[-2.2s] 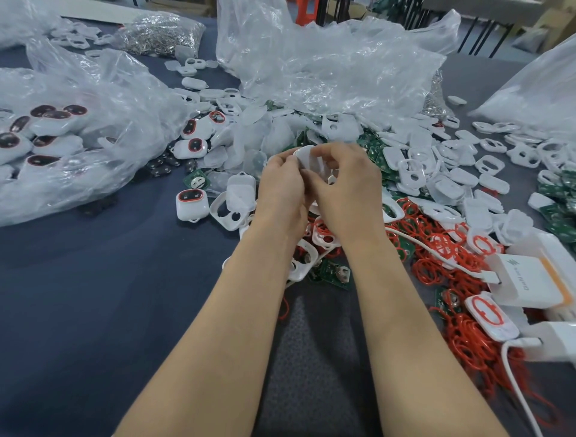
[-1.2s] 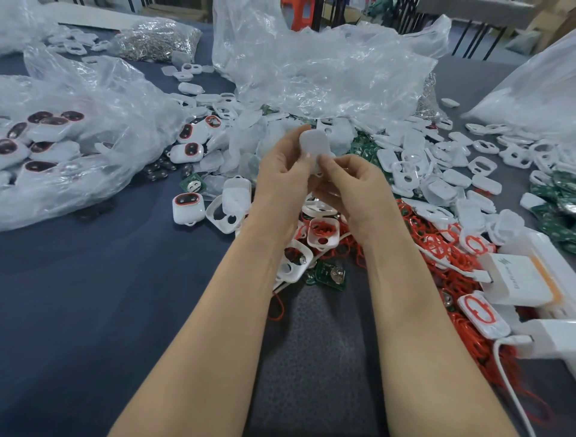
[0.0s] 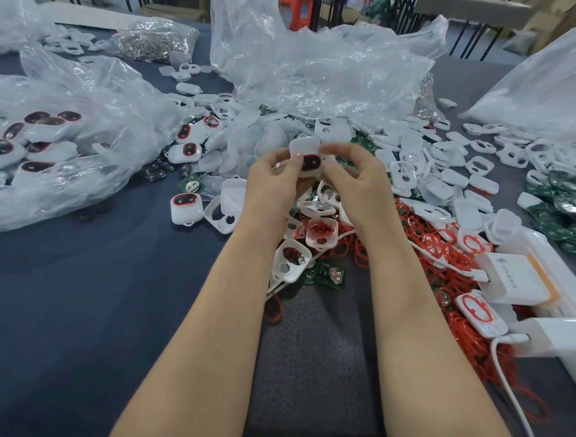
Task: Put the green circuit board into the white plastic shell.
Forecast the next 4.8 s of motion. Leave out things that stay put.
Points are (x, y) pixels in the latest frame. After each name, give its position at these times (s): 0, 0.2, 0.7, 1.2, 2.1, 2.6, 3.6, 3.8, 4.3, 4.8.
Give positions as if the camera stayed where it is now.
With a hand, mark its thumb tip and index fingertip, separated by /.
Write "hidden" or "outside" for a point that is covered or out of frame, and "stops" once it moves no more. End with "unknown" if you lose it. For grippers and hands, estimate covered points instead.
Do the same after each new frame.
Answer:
assembled white device with red-rimmed black window: (306, 155) (317, 156) (323, 156) (319, 159) (316, 160) (314, 164) (316, 164) (316, 163) (313, 164) (309, 158)
left hand: (298, 156)/(303, 152) (309, 160)/(312, 156) (317, 167)/(317, 152) (309, 160)/(315, 133) (314, 151)/(312, 150) (313, 153)/(311, 152) (316, 156)/(312, 152) (317, 155)/(313, 153) (314, 157)/(311, 154) (309, 150)/(307, 149)
right hand: (320, 163)/(315, 148) (319, 169)/(314, 159) (321, 167)/(317, 158) (326, 159)/(324, 152) (317, 165)/(317, 160) (320, 172)/(316, 164) (321, 172)/(318, 166) (322, 173)/(319, 165) (319, 174)/(314, 165) (315, 167)/(310, 159)

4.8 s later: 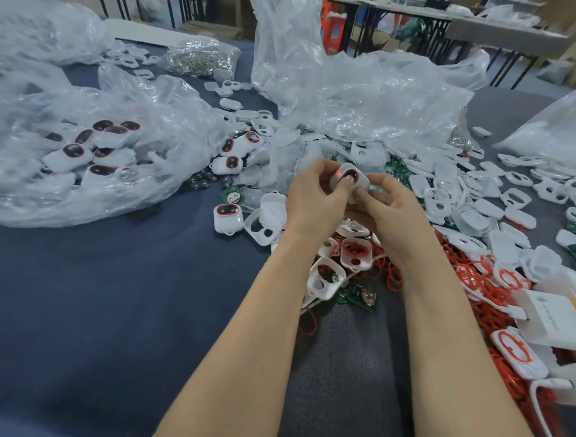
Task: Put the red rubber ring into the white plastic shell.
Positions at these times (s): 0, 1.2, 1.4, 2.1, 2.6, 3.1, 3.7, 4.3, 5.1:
white plastic shell with two holes: hidden hidden hidden (303, 222) (382, 183) (350, 165) (359, 178) (372, 182) (371, 185)
red rubber ring: hidden hidden hidden hidden hidden (353, 250) (376, 204) (373, 189) (372, 193)
white plastic shell with two holes: (261, 228) (261, 228) (261, 224) (254, 237) (249, 245) stops
left hand: (351, 173)/(348, 172) (232, 144)/(241, 133) (234, 150)/(244, 139) (259, 157)/(269, 145) (368, 175)/(368, 176) (342, 173)/(350, 173) (348, 180)/(349, 178) (361, 184)/(369, 184) (364, 186)/(368, 190)
right hand: (353, 189)/(349, 181) (270, 202)/(287, 192) (270, 207)/(276, 192) (322, 220)/(323, 217) (392, 171)/(396, 162) (343, 254)/(347, 251) (383, 201)/(372, 198) (387, 183)/(386, 183) (385, 189)/(382, 189)

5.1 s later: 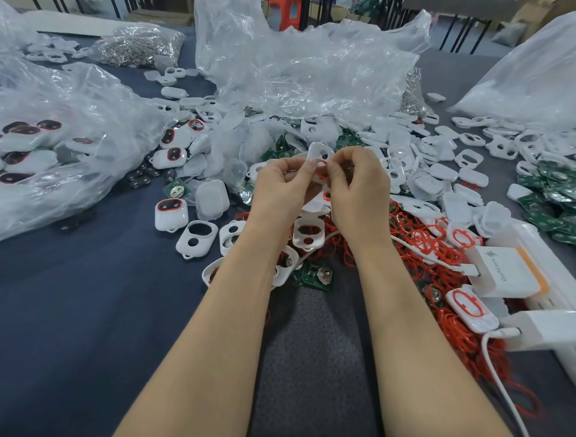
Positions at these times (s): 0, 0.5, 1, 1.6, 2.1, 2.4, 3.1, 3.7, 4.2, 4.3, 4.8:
right hand: (332, 161)/(331, 162) (330, 162)/(329, 164) (330, 164)/(327, 166) (326, 158)/(316, 165) (320, 167)/(314, 169) (318, 169)/(316, 171) (323, 158)/(330, 164) (324, 159)/(329, 168) (329, 165)/(329, 170) (327, 165)/(326, 171) (323, 164)/(314, 167)

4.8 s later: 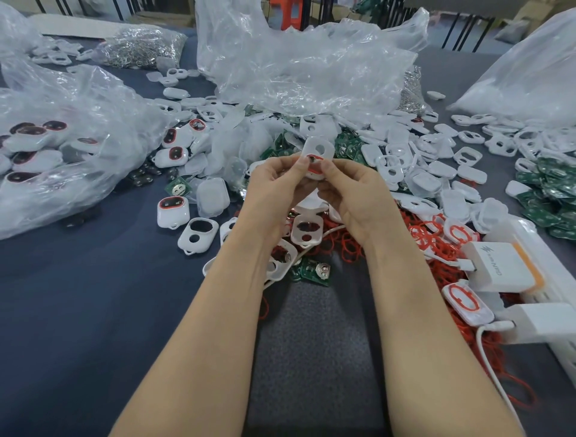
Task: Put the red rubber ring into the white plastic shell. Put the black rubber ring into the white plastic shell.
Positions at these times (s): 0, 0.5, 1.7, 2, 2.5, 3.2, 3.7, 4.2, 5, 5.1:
white plastic shell with two holes: (316, 157) (314, 157) (162, 135) (81, 130) (228, 122) (298, 173) (296, 169) (311, 173) stops
red rubber ring: (314, 164) (314, 165) (168, 129) (81, 126) (227, 135) (290, 167) (291, 158) (310, 161) hidden hidden
black oval insert: hidden hidden hidden hidden (285, 132) (318, 162) (302, 163) (313, 165) stops
left hand: (305, 159)/(314, 162) (299, 160)/(306, 167) (144, 124)/(160, 126) (62, 127)/(74, 123) (228, 134)/(231, 125) (300, 157)/(298, 158) (291, 162)/(304, 155) (307, 159)/(311, 159) (300, 157)/(308, 160) (300, 158)/(309, 160)
right hand: (321, 162)/(313, 165) (307, 164)/(309, 166) (209, 152)/(200, 154) (130, 173)/(135, 161) (284, 140)/(275, 121) (319, 163)/(312, 154) (310, 158)/(312, 158) (319, 163)/(321, 159) (314, 164)/(310, 162) (315, 164)/(311, 162)

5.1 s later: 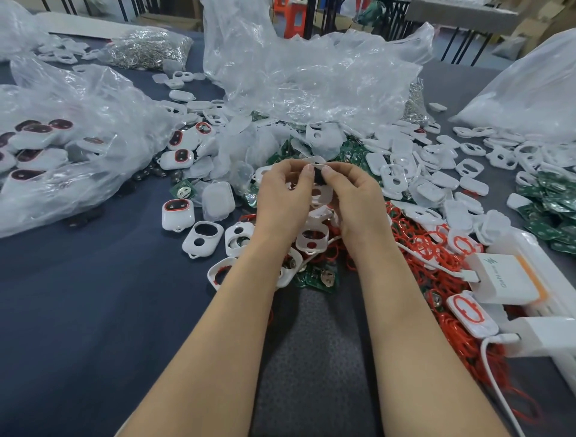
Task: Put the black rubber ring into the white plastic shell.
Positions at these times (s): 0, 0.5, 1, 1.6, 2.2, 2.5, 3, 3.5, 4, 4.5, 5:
white plastic shell with two holes: (318, 183) (316, 179) (315, 179) (336, 167) (331, 168) (332, 167) (323, 154) (236, 150) (264, 155) (249, 143) (211, 139)
black oval insert: (318, 176) (314, 173) (313, 172) (332, 156) (331, 159) (331, 157) (282, 150) (232, 144) (261, 148) (245, 138) (208, 134)
white plastic shell with two holes: (287, 268) (287, 268) (287, 268) (287, 268) (287, 268) (287, 268) (287, 268) (287, 268) (282, 235) (279, 239) (282, 234)
left hand: (307, 165)/(316, 167) (312, 176)/(319, 164) (311, 174)/(321, 162) (321, 174)/(336, 160) (321, 162)/(321, 152) (321, 160)/(318, 155) (330, 151)/(333, 167) (226, 145)/(229, 137) (257, 152)/(259, 152) (244, 142)/(237, 142) (208, 139)/(205, 141)
right hand: (322, 170)/(318, 168) (325, 165)/(322, 165) (326, 167)/(324, 165) (347, 159)/(326, 167) (341, 157)/(326, 159) (341, 154)/(336, 160) (317, 154)/(311, 159) (302, 195)/(290, 193) (293, 197)/(295, 198) (324, 179)/(325, 182) (266, 227)/(270, 212)

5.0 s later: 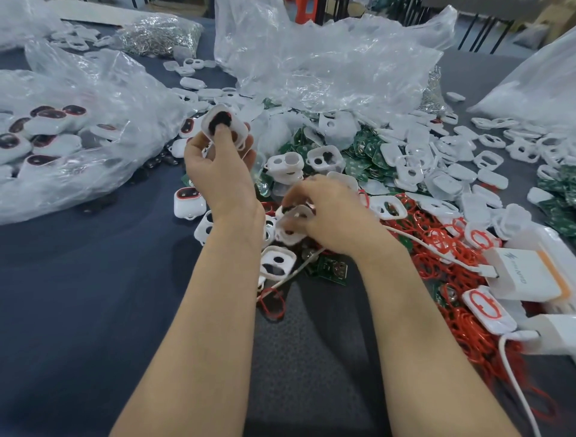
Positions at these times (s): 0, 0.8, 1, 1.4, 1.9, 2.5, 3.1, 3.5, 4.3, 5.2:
white plastic shell with two holes: (224, 127) (194, 84) (175, 92) (198, 95) (253, 106) (320, 156) (322, 151) (330, 150) (336, 153) (335, 159)
black oval insert: (220, 122) (189, 77) (169, 85) (192, 88) (249, 99) (317, 150) (320, 145) (329, 144) (336, 146) (334, 153)
small white round button: hidden hidden hidden (257, 230) (297, 198) (348, 156) (335, 158) (333, 159) hidden hidden
left hand: (220, 127)/(218, 130) (195, 91)/(192, 91) (178, 98)/(172, 96) (198, 101)/(194, 98) (251, 104)/(249, 107) (317, 162)/(313, 149) (322, 160)/(314, 150) (329, 162)/(329, 151) (330, 162)/(336, 145) (327, 162)/(333, 149)
right hand: (278, 218)/(281, 203) (258, 216)/(249, 193) (317, 173)/(304, 167) (252, 228)/(233, 212) (265, 224)/(263, 222) (350, 154)/(354, 139) (336, 155)/(337, 154) (336, 155)/(337, 155) (337, 157)/(341, 155) (334, 157)/(342, 166)

